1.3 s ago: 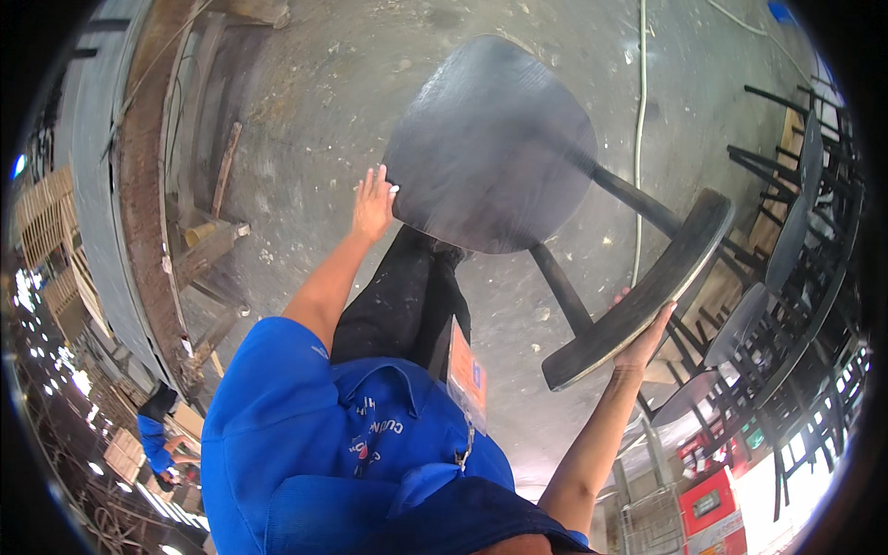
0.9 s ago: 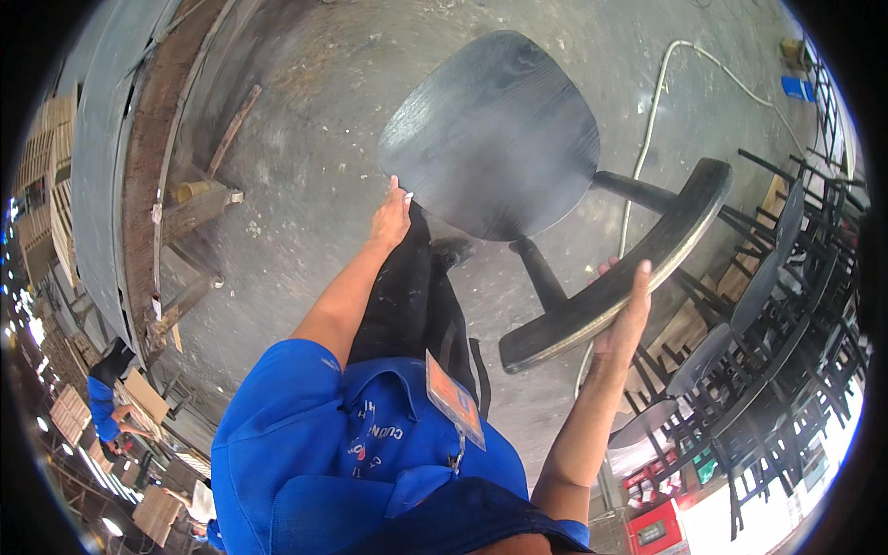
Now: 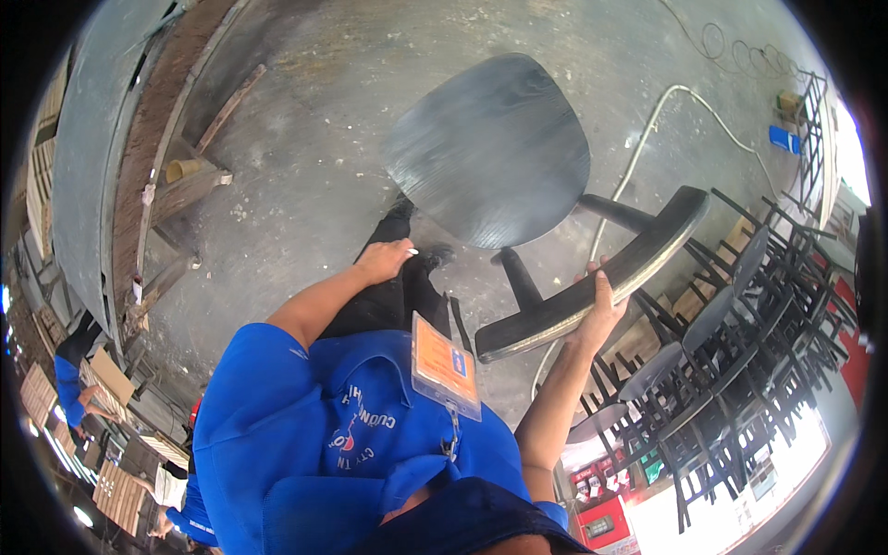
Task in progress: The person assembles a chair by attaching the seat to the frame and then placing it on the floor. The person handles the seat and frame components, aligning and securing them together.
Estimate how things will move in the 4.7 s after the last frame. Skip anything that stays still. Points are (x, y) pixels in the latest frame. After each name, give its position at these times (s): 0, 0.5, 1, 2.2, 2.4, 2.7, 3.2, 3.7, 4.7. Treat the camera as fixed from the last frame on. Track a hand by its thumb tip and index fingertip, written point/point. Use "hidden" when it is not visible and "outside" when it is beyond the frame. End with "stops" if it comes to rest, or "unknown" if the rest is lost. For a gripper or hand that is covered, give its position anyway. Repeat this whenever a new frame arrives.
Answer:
black wooden chair: (502, 164) (525, 204) (534, 217) (573, 324) (572, 341) (570, 366) stops
small white chalk piece: (412, 251) (402, 249) (451, 256) (452, 319) (490, 336) (536, 366) (441, 280) (399, 244) (594, 326)
left hand: (409, 254)/(408, 248) (401, 251)/(398, 245) (448, 257)/(446, 249) (456, 323)/(448, 316) (490, 340)/(485, 332) (535, 371)/(532, 362) (446, 284)/(438, 274) (401, 247)/(391, 242) (593, 327)/(597, 321)
right hand: (601, 272)/(616, 263) (575, 341)/(591, 339) (543, 355)/(536, 346) (577, 417)/(576, 413) (576, 427)/(573, 423) (585, 445)/(584, 446) outside outside (556, 443)/(539, 438)

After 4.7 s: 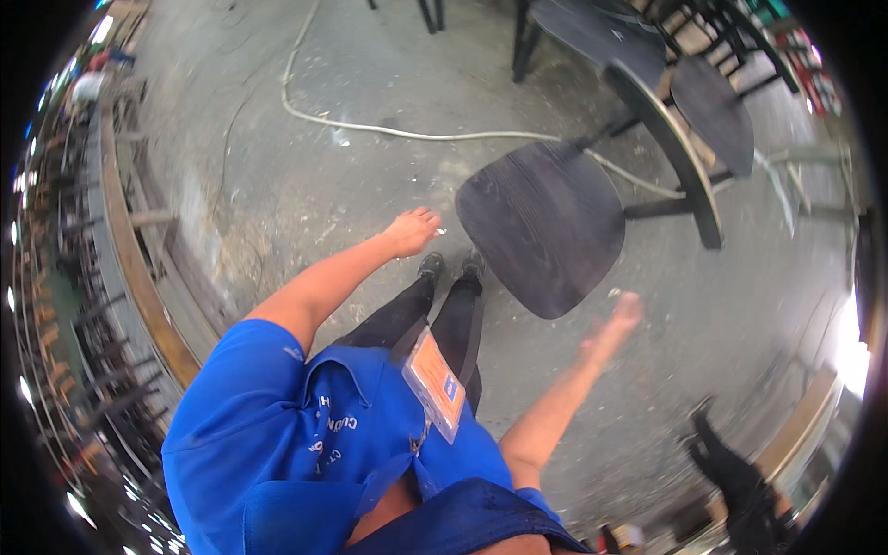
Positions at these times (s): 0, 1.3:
small white chalk piece: (440, 230) (497, 184)
left hand: (436, 236)/(433, 227) (495, 187)/(494, 177)
right hand: (630, 302)/(639, 310) (545, 291)/(560, 325)

